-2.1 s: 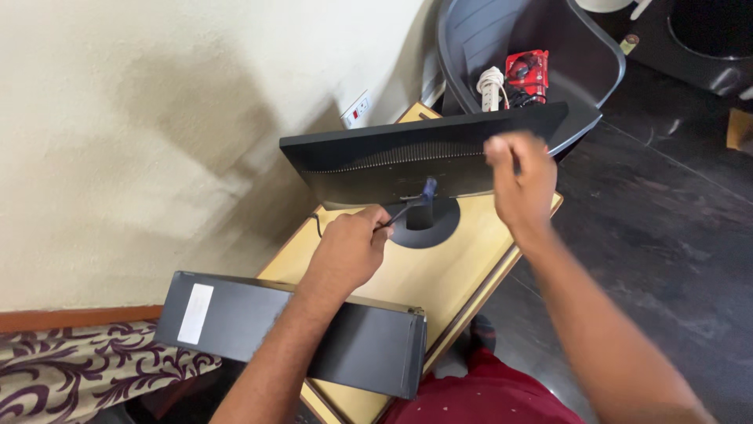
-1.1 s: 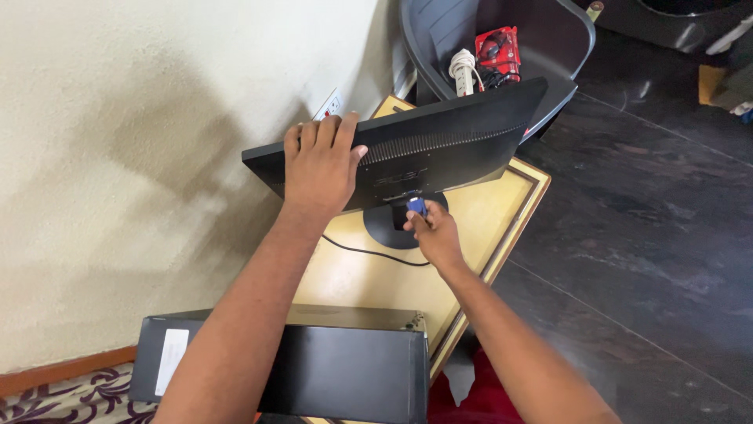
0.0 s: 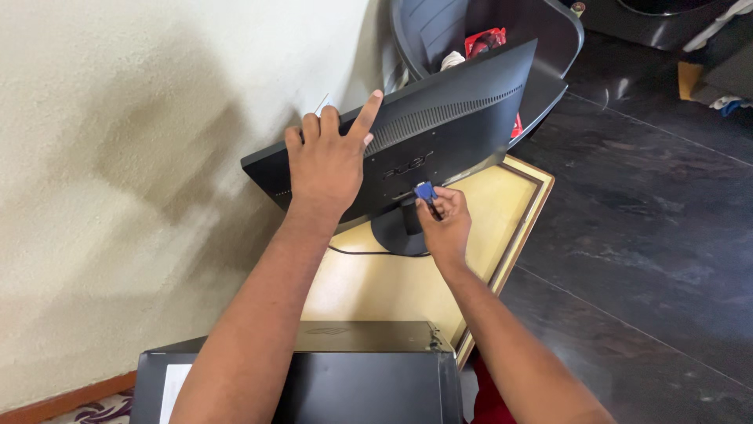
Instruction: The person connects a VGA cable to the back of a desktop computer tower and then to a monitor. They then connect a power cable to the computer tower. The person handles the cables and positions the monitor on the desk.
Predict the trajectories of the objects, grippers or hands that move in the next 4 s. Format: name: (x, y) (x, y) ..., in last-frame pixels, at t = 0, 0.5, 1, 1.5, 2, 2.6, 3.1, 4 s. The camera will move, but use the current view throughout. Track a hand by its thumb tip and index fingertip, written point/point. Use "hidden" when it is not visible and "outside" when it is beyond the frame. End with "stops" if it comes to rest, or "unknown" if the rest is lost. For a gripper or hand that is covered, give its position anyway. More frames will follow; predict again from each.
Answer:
right hand: (420, 202)/(433, 191) (419, 200)/(433, 191) (419, 199)/(433, 190) (418, 198)/(432, 187) (419, 197)/(433, 186) (417, 196)/(431, 185) (416, 199)/(432, 187) (432, 194)/(420, 204)

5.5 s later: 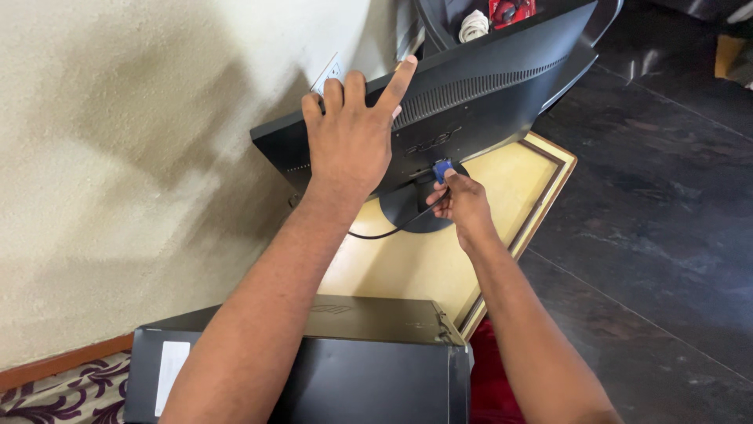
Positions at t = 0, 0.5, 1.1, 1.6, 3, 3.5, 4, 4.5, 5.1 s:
left hand: (389, 107)/(409, 55) (389, 110)/(412, 60) (390, 114)/(411, 65) (392, 121)/(410, 72) (394, 129)/(409, 72) (392, 126)/(410, 69) (393, 125)/(410, 69) (392, 125)/(413, 71) (390, 130)/(416, 76)

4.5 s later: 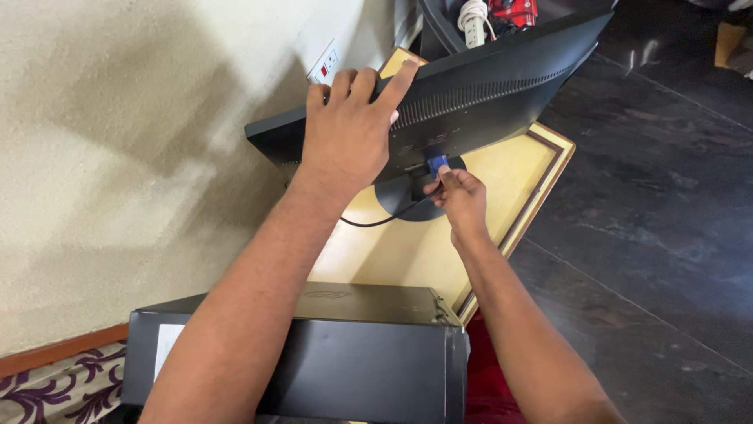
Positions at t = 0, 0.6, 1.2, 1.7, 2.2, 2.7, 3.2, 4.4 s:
right hand: (444, 170)/(435, 185) (441, 168)/(436, 183) (445, 175)/(445, 180) (448, 169)/(443, 184) (449, 169)/(444, 183) (447, 168)/(441, 184) (425, 181)/(433, 185) (430, 176)/(430, 187)

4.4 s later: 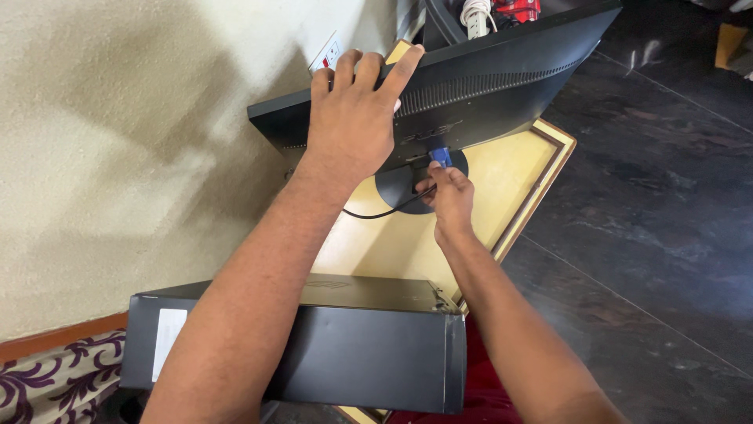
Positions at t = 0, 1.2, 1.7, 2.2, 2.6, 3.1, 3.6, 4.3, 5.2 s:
right hand: (432, 164)/(431, 174) (433, 164)/(432, 175) (431, 166)/(431, 172) (429, 167)/(433, 173) (435, 166)/(429, 173) (431, 165)/(431, 173) (437, 165)/(439, 174) (452, 159)/(445, 172) (447, 162)/(448, 170)

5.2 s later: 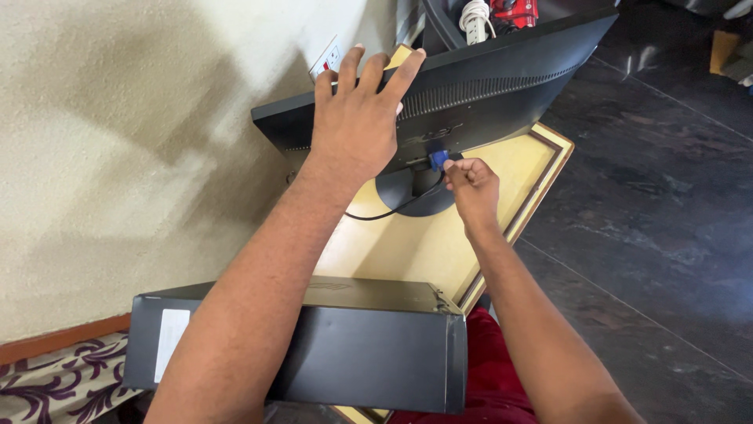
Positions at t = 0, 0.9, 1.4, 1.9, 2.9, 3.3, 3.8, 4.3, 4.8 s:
right hand: (448, 163)/(449, 171) (448, 163)/(449, 172) (453, 164)/(449, 169) (451, 159)/(451, 168) (450, 160)/(450, 170) (440, 165)/(445, 179) (429, 172)/(436, 179) (435, 166)/(432, 174) (434, 165)/(433, 170)

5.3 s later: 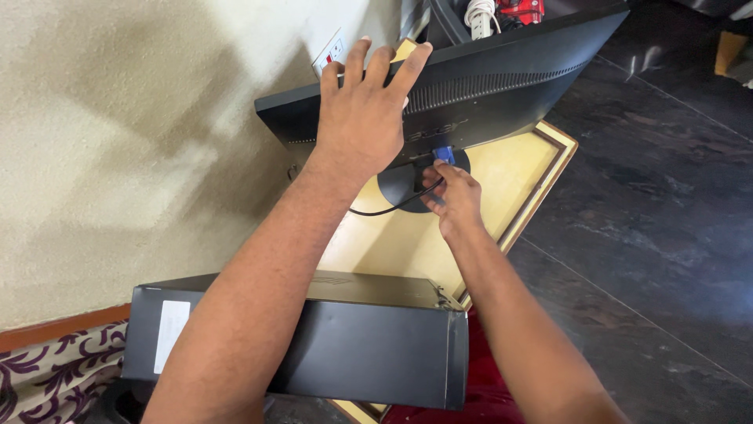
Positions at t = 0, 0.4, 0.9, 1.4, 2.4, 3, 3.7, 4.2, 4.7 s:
left hand: (388, 101)/(422, 42) (389, 102)/(422, 43) (388, 104)/(424, 44) (385, 104)/(422, 42) (385, 105)/(421, 43) (387, 105)/(424, 43) (396, 103)/(420, 47) (388, 107)/(413, 56) (381, 108)/(408, 58)
right hand: (438, 162)/(437, 166) (437, 163)/(433, 169) (439, 162)/(433, 170) (434, 164)/(433, 166) (440, 160)/(441, 165) (452, 154)/(448, 168) (469, 152)/(475, 143) (535, 86)/(583, 2) (526, 85)/(541, 41)

